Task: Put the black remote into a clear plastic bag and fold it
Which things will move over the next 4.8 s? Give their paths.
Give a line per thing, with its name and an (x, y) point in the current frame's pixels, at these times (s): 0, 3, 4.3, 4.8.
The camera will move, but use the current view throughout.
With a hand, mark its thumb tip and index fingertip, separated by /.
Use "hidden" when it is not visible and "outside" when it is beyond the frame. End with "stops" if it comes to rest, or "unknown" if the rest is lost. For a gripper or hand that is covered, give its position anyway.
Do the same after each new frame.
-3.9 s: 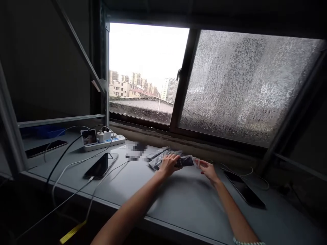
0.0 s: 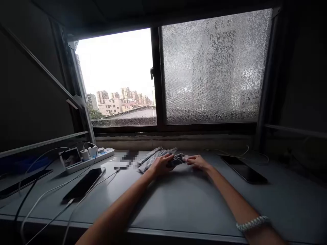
black remote: (174, 161) (195, 159) stops
clear plastic bag: (178, 159) (189, 174) (182, 168) (182, 171)
left hand: (174, 167)/(175, 157) (182, 176)/(178, 171) (172, 165)/(169, 158) (175, 168)/(168, 160)
right hand: (182, 159)/(184, 161) (204, 156)/(208, 153) (202, 153)/(209, 147) (186, 167)/(183, 167)

